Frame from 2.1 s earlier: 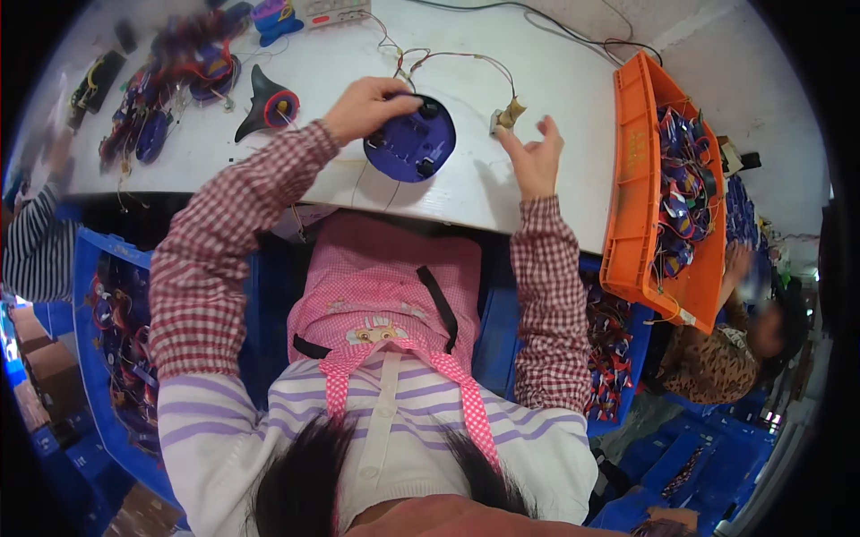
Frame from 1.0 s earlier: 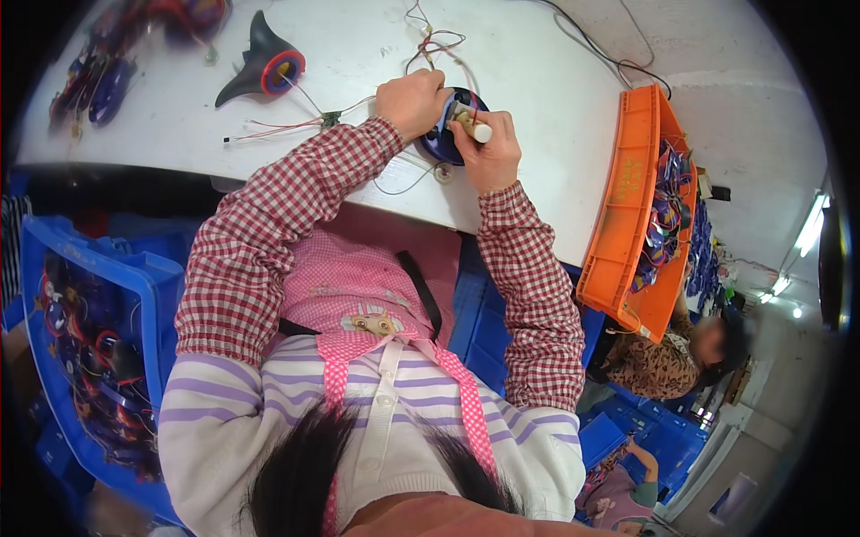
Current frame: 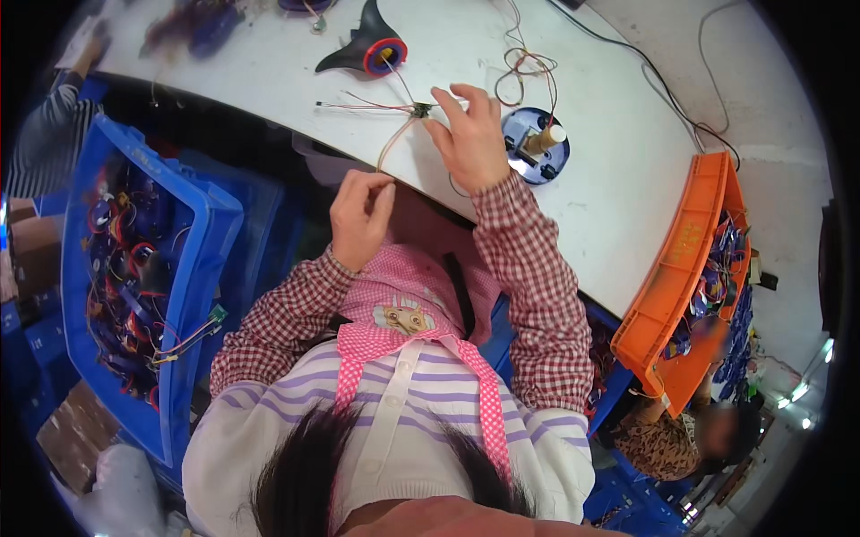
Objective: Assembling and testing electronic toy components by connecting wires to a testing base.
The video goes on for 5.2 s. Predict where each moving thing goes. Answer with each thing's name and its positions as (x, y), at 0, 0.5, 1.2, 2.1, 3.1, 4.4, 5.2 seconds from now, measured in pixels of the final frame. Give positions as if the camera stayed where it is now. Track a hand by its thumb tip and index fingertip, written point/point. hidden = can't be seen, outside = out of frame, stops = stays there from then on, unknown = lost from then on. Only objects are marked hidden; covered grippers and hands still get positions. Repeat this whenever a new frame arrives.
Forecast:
round purple toy base: (533, 146) (533, 146) (533, 146) (533, 146) (533, 146) (523, 147) (547, 130)
wired test plug with white-tipped handle: (543, 140) (543, 140) (543, 140) (543, 140) (543, 140) (531, 137) (561, 125)
small circuit boards with wires: (421, 110) (421, 118) (414, 118) (412, 117) (412, 118) (392, 124) (394, 136)
left hand: (389, 192)/(389, 184) (341, 183)/(349, 178) (340, 190)/(351, 175) (368, 192)/(372, 180) (357, 187)/(357, 173) (402, 112)/(401, 117) (393, 126)/(399, 138)
right hand: (437, 121)/(438, 98) (424, 113)/(425, 115) (417, 114)/(423, 113) (416, 116)/(421, 116) (415, 116)/(421, 113) (528, 147)/(560, 127) (455, 147)/(459, 127)

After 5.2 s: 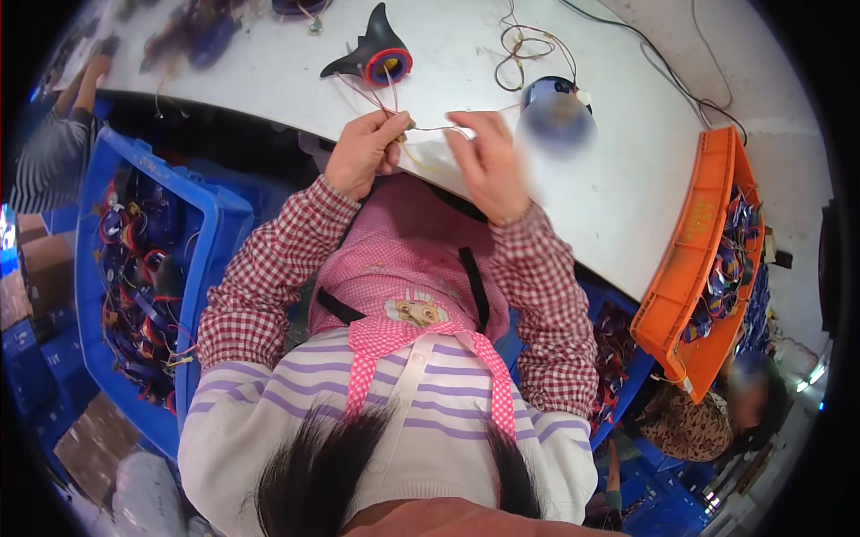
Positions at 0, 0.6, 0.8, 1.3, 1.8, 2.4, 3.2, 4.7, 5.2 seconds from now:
small circuit boards with wires: (402, 128) (400, 128) (415, 115) (420, 110) (422, 118) (427, 120) (426, 116) (434, 113) (415, 124)
left hand: (400, 116)/(407, 128) (378, 129)/(395, 145) (365, 191)/(375, 196) (365, 203)/(377, 189) (366, 208)/(374, 192) (376, 206)/(385, 191) (375, 183)/(382, 168) (392, 185)/(400, 165) (552, 148)/(546, 77)
right hand: (462, 132)/(466, 113) (403, 124)/(405, 120) (412, 116)/(411, 115) (417, 109)/(416, 111) (417, 113)/(418, 110) (422, 120)/(423, 115) (434, 121)/(434, 110) (422, 198)/(417, 184) (555, 106)/(565, 95)

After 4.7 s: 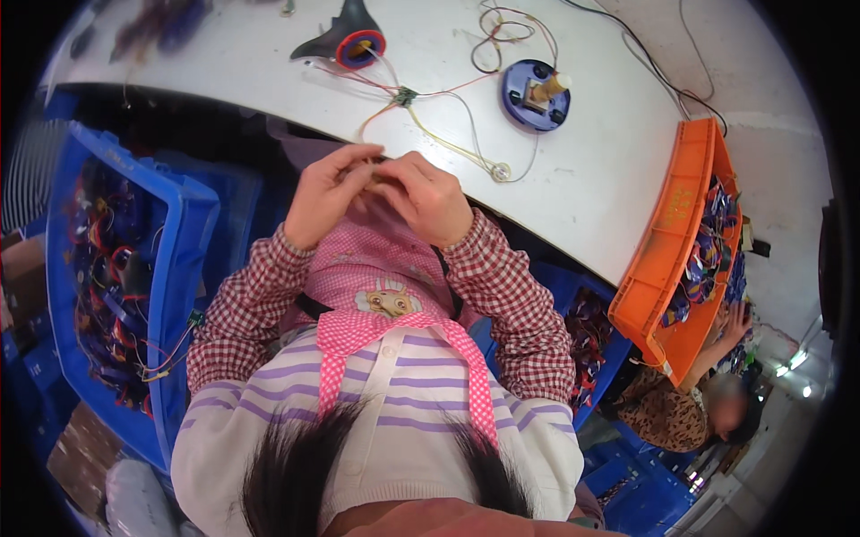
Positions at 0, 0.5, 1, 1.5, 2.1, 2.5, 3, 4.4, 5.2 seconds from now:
round purple toy base: (536, 95) (534, 100) (538, 102) (538, 102) (538, 102) (526, 111) outside outside hidden
black-caped toy figure: (348, 36) (348, 36) (348, 36) (348, 23) (428, 22) (526, 79) outside hidden hidden
wired test plug with white-tipped handle: (547, 90) (543, 88) (598, 106) (589, 110) stops
small circuit boards with wires: (404, 97) (385, 108) (385, 104) (386, 99) (479, 77) (541, 114) (447, 41) hidden hidden
left hand: (361, 171)/(369, 150) (527, 132)/(523, 60) (463, 77)/(425, 34) (379, 23)/(306, 25) (431, 34)/(432, 35) (523, 107)/(510, 68) outside outside (113, 333)/(104, 313)
right hand: (393, 184)/(387, 170) (531, 89)/(542, 78) (596, 92)/(604, 95) (383, 114)/(392, 90) (476, 89)/(477, 84) (532, 104)/(546, 99) outside (408, 75)/(408, 71) (215, 159)/(199, 146)

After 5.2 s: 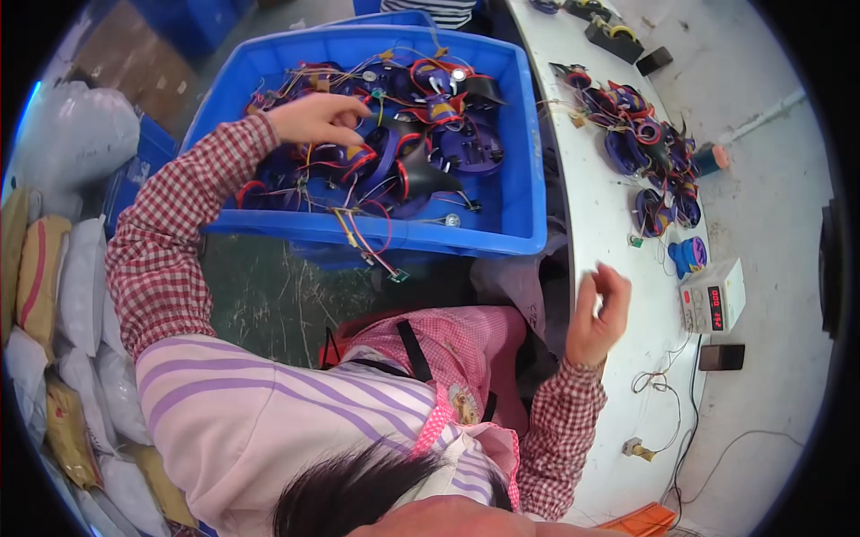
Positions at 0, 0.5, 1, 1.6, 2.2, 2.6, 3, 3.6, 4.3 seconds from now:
wired test plug with white-tipped handle: (638, 450) (638, 450) (638, 450) (638, 450) (638, 450) (642, 437) (623, 422) (613, 420) (624, 420)
round purple toy base: (386, 154) (386, 159) (506, 148) (615, 398) (614, 410) (608, 408) (608, 410) (609, 411) (616, 414)
purple horned toy figure with red cape: (352, 158) (354, 160) (361, 135) (626, 324) (641, 337) stops
small circuit boards with wires: hidden hidden (368, 219) (570, 328) stops
left hand: (347, 137)/(358, 119) (333, 184)/(370, 151) (351, 168)/(397, 108) (617, 293)/(637, 317) (625, 334)/(643, 341) (610, 386)/(614, 373) (613, 386)/(617, 378) (612, 385)/(616, 379) (526, 338)/(533, 332)
right hand: (582, 279)/(592, 267) (388, 146)/(414, 133) (548, 151)/(554, 133) (635, 407)/(637, 403) (630, 444)/(633, 457) (644, 434)/(643, 434) (618, 415)/(629, 418) (611, 413)/(621, 415) (508, 407)/(524, 401)

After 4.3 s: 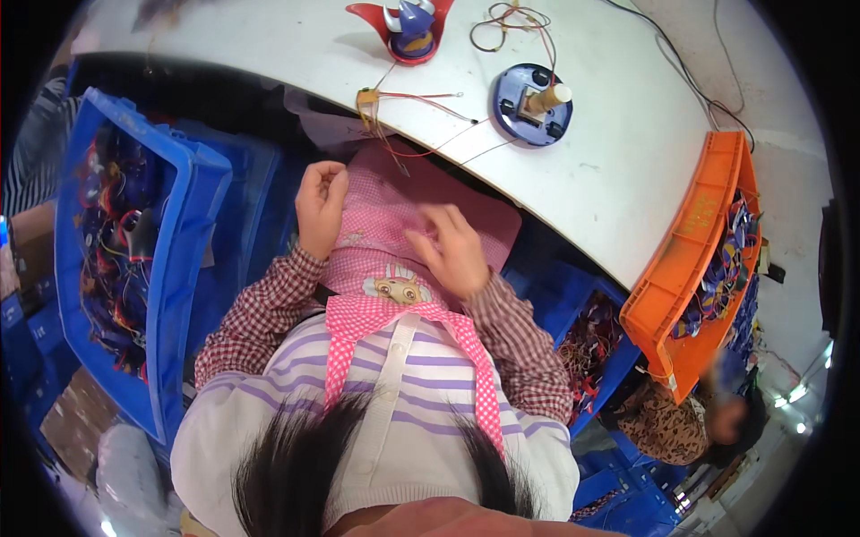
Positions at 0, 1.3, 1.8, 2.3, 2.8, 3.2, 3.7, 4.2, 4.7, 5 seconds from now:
small circuit boards with wires: (368, 101) (364, 93) (369, 92) (366, 90) (363, 88) (363, 86) (366, 86) (379, 80) (368, 76) (381, 79)
left hand: (347, 170)/(346, 157) (359, 96)/(368, 73) (364, 88)/(374, 64) (385, 181)/(399, 149) (411, 180)/(421, 170) (407, 184)/(417, 168) (359, 162)/(346, 135) (372, 173)/(379, 160) (386, 190)/(392, 187) (400, 189)/(399, 184)
right hand: (422, 230)/(427, 208) (421, 187)/(403, 180) (420, 186)/(398, 173) (412, 184)/(401, 175) (421, 178)/(411, 175) (432, 178)/(420, 172) (434, 177)/(422, 177) (443, 177)/(434, 181) (407, 205)/(411, 208) (370, 90)/(376, 72)

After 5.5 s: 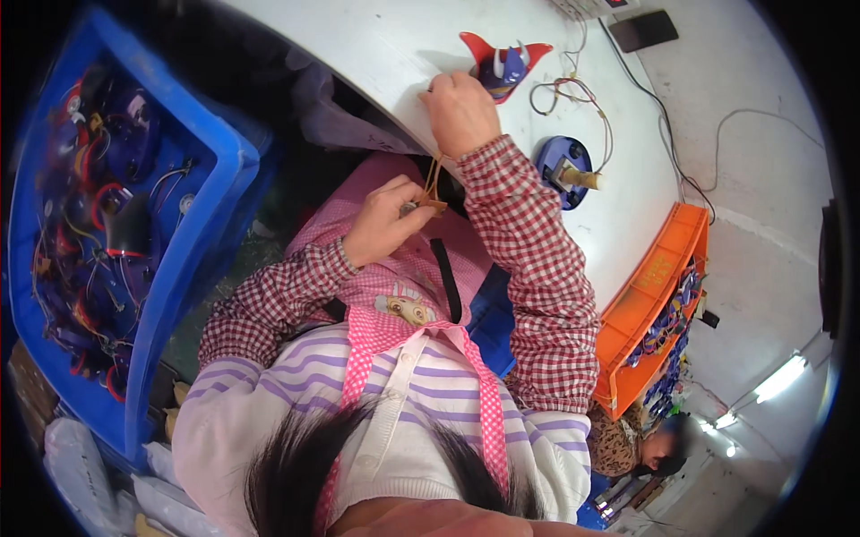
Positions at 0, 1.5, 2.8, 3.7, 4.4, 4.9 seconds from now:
small circuit boards with wires: (431, 97) (429, 94) (422, 96) (423, 96) (419, 100) (425, 126)
left hand: (429, 212)/(427, 210) (417, 204)/(426, 201) (418, 204)/(418, 206) (421, 203)/(419, 208) (425, 211)/(423, 202) (540, 197)/(560, 132)
right hand: (430, 95)/(441, 93) (439, 214)/(441, 195) (425, 216)/(431, 211) (436, 220)/(438, 210) (439, 219)/(443, 209) (566, 175)/(585, 163)

